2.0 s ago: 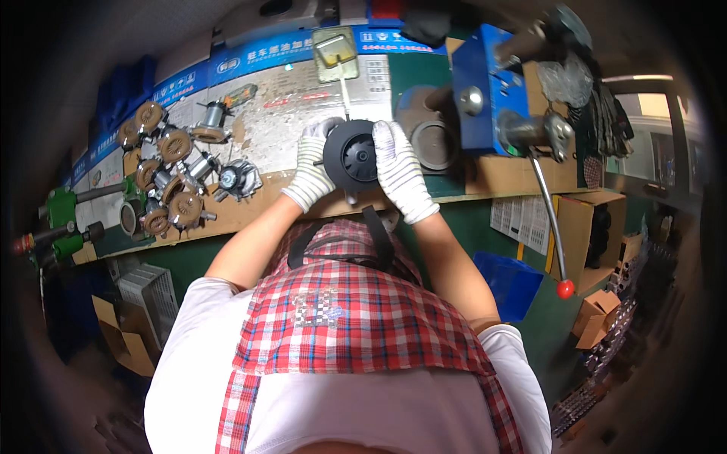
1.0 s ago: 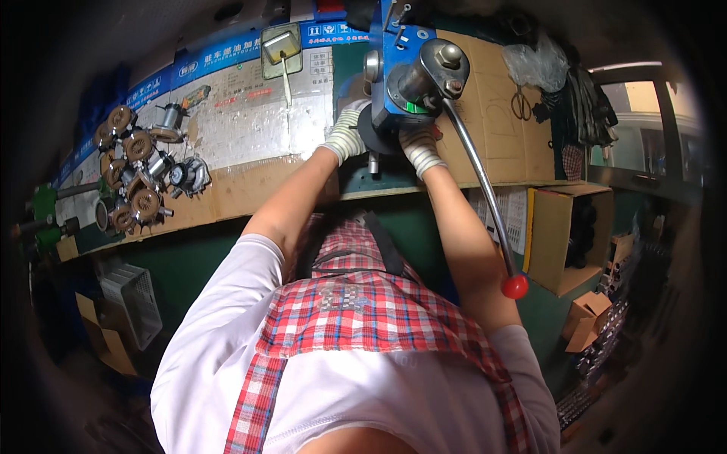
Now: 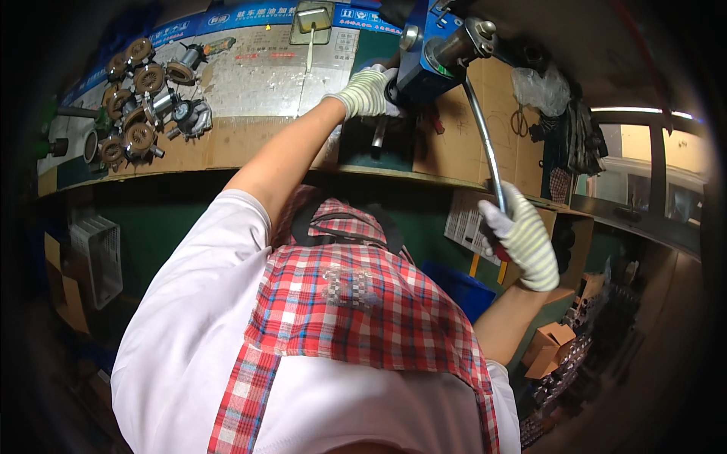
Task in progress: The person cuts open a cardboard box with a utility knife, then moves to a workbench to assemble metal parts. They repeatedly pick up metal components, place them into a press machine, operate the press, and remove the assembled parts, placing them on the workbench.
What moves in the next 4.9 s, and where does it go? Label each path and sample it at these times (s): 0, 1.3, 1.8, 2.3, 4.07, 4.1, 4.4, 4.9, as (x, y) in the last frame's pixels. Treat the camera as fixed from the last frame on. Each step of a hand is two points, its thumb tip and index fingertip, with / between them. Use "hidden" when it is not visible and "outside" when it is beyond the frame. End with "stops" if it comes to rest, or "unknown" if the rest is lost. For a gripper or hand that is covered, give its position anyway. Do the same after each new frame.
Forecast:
metal motor assembly with black fan: (389, 102) (374, 99) (369, 122) (337, 140) (506, 144) stops
press lever with red knob: (487, 153) (435, 141) (497, 152) stops
left hand: (401, 113)/(398, 75) (392, 98)/(373, 82) (361, 108)/(346, 99) (297, 129)/(320, 139) (190, 115)/(173, 108) (194, 120)/(177, 113) (341, 180)/(343, 167) (538, 248)/(540, 245)
right hand: (489, 195)/(484, 191) (428, 168)/(434, 166) (408, 150)/(399, 149) (337, 180)/(356, 136) (415, 280)/(417, 277) (421, 282)/(422, 279) (507, 295)/(504, 289) (534, 239)/(542, 241)

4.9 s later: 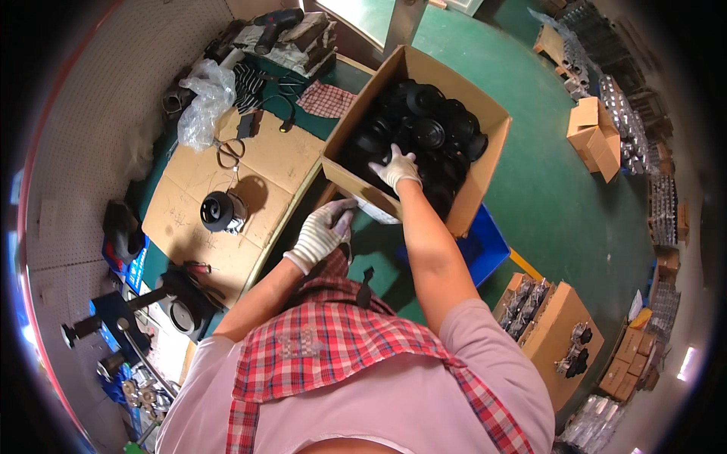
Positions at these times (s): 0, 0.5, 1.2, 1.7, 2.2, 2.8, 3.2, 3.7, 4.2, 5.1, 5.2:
stack of black plastic fan wheels: hidden (374, 162) (350, 170) (324, 180) (345, 163) (329, 210) (315, 205) (332, 178) (325, 179) (319, 176) (327, 161)
left hand: (348, 216)/(351, 204) (369, 142)/(371, 142) (319, 141)/(349, 152) (291, 161)/(326, 163) (308, 153)/(337, 154) (298, 189)/(327, 185) (289, 190)/(312, 186) (304, 161)/(326, 157) (342, 205)/(333, 174) (294, 163)/(315, 158) (309, 162)/(321, 151)
right hand: (380, 169)/(398, 149) (406, 152)/(412, 138) (362, 162)/(371, 146) (379, 149)/(366, 129) (359, 142)/(356, 129) (355, 147)/(359, 126) (346, 164)/(363, 150) (371, 141)/(357, 120) (369, 171)/(354, 160) (354, 105)/(348, 98) (330, 123)/(329, 110)

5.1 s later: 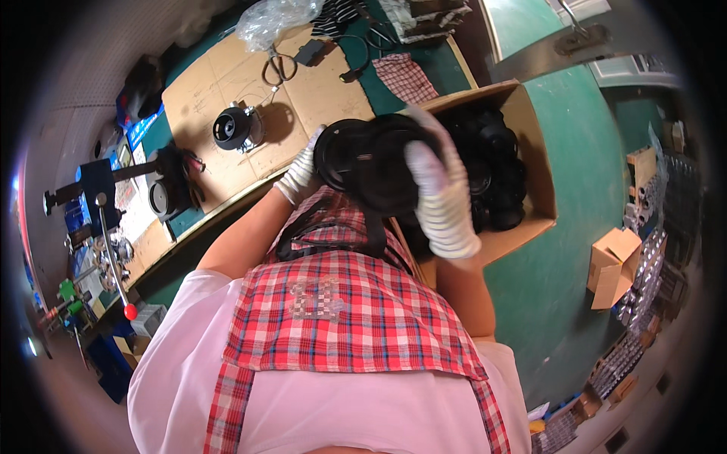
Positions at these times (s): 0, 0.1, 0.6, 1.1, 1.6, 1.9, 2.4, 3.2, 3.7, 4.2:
stack of black plastic fan wheels: (344, 155) (353, 163) (313, 179) (319, 176) (331, 179) (313, 183) (283, 188) (196, 305) (140, 296) (109, 206)
black plastic fan wheel: hidden hidden hidden hidden hidden hidden (473, 113) (189, 308) (134, 296) (108, 204)
left hand: (328, 129)/(352, 134) (340, 144)/(359, 136) (300, 168)/(317, 157) (312, 175)/(326, 158) (337, 163)/(351, 153) (300, 157)/(320, 156) (273, 191)/(284, 171) (198, 291)/(208, 280) (142, 294)/(148, 283) (110, 197)/(123, 187)
right hand: (411, 143)/(415, 121) (373, 144)/(386, 119) (424, 128)/(438, 120) (457, 131)/(472, 125) (354, 163)/(365, 131) (444, 122)/(466, 112) (464, 130)/(483, 119) (171, 330)/(170, 304) (119, 310)/(121, 299) (85, 226)/(89, 213)

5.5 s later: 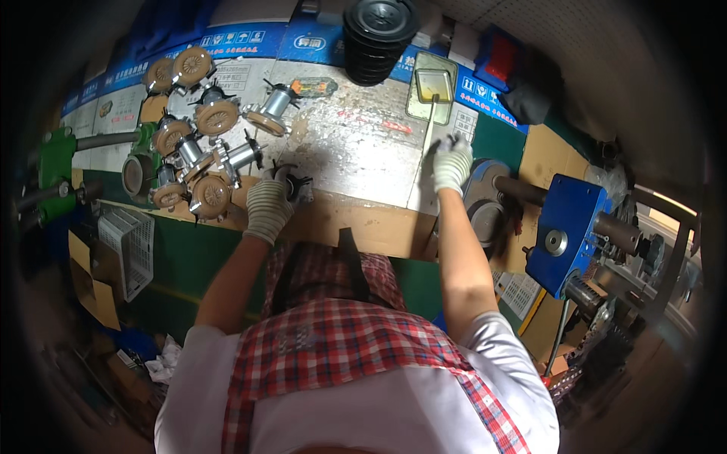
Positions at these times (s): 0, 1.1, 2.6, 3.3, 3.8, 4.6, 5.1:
metal motor housing with brown disc: (290, 187) (391, 211) (313, 166) (373, 224) (439, 274) (475, 231) (477, 222)
black plastic fan wheel: (381, 17) (381, 17) (381, 17) (398, 221) (452, 254) (488, 218) (488, 207)
thin white brush: (429, 125) (430, 197) hidden (425, 131) stops
left hand: (303, 196)/(286, 174) (405, 213)/(405, 202) (320, 176)/(324, 155) (382, 194)/(388, 163) (452, 256)/(457, 233) (486, 223)/(495, 204) (486, 240)/(505, 190)
right hand: (445, 139)/(455, 136) (454, 209)/(450, 191) (391, 62)/(418, 34) (429, 211)/(429, 190) (490, 256)/(483, 237) (512, 228)/(518, 231) (487, 210)/(504, 201)

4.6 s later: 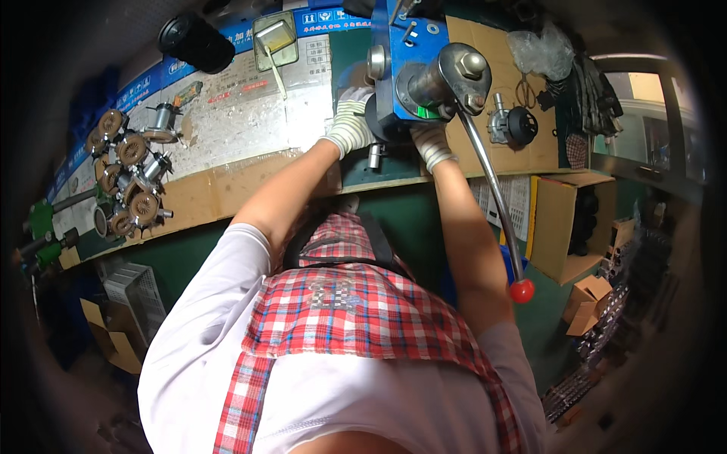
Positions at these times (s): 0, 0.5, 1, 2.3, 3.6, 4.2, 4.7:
press lever with red knob: (496, 193) (496, 193) (484, 185) (441, 152) (496, 196) stops
metal motor housing with brown disc: (378, 141) (375, 131) (374, 125) (370, 129) (292, 154) (349, 164) (314, 156)
black plastic fan wheel: (385, 120) (377, 109) (381, 99) (366, 106) (296, 210) (352, 220) (326, 205)
left hand: (386, 127)/(381, 101) (379, 139)/(367, 77) (389, 125)/(375, 80) (378, 113)/(354, 96) (280, 175)/(300, 158) (335, 181)/(363, 163) (321, 182)/(317, 148)
right hand: (421, 120)/(430, 120) (387, 116)/(403, 99) (486, 224)/(482, 215) (433, 181)/(437, 178) (320, 205)/(313, 184) (353, 221)/(380, 183) (365, 188)/(384, 153)

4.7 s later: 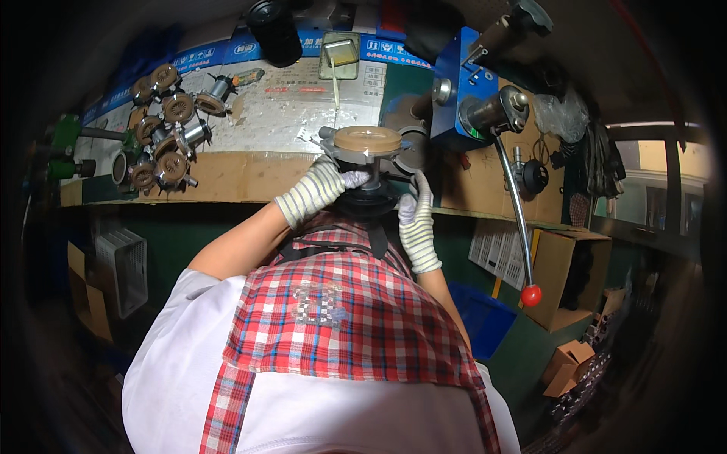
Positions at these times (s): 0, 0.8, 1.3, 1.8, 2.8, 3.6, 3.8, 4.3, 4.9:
metal motor housing with brown disc: (366, 157) (360, 163) (366, 163) (443, 207) hidden hidden hidden hidden hidden
black plastic fan wheel: (367, 201) (362, 206) (369, 209) (470, 220) hidden hidden hidden hidden hidden
metal motor housing with brown disc: (171, 168) (171, 168) (171, 168) (171, 168) (174, 172) (272, 157) (277, 165) (293, 154) (266, 136)
thin white brush: (335, 84) (335, 84) (335, 84) (335, 84) (335, 84) (338, 78) (336, 86) (294, 103) (276, 91)
left hand: (371, 178)/(367, 152) (366, 181)/(365, 163) (370, 185)/(365, 163) (438, 211)/(441, 229) (173, 166)/(162, 173) (287, 176)/(296, 167) (272, 207)/(283, 197) (301, 162)/(301, 140) (277, 141)/(280, 136)
right hand: (400, 196)/(419, 172) (372, 221)/(402, 177) (393, 215)/(413, 184) (493, 217)/(480, 217) (410, 240)/(413, 241) (342, 90)/(355, 92) (347, 97)/(355, 102) (321, 126)/(324, 121) (311, 103)/(310, 98)

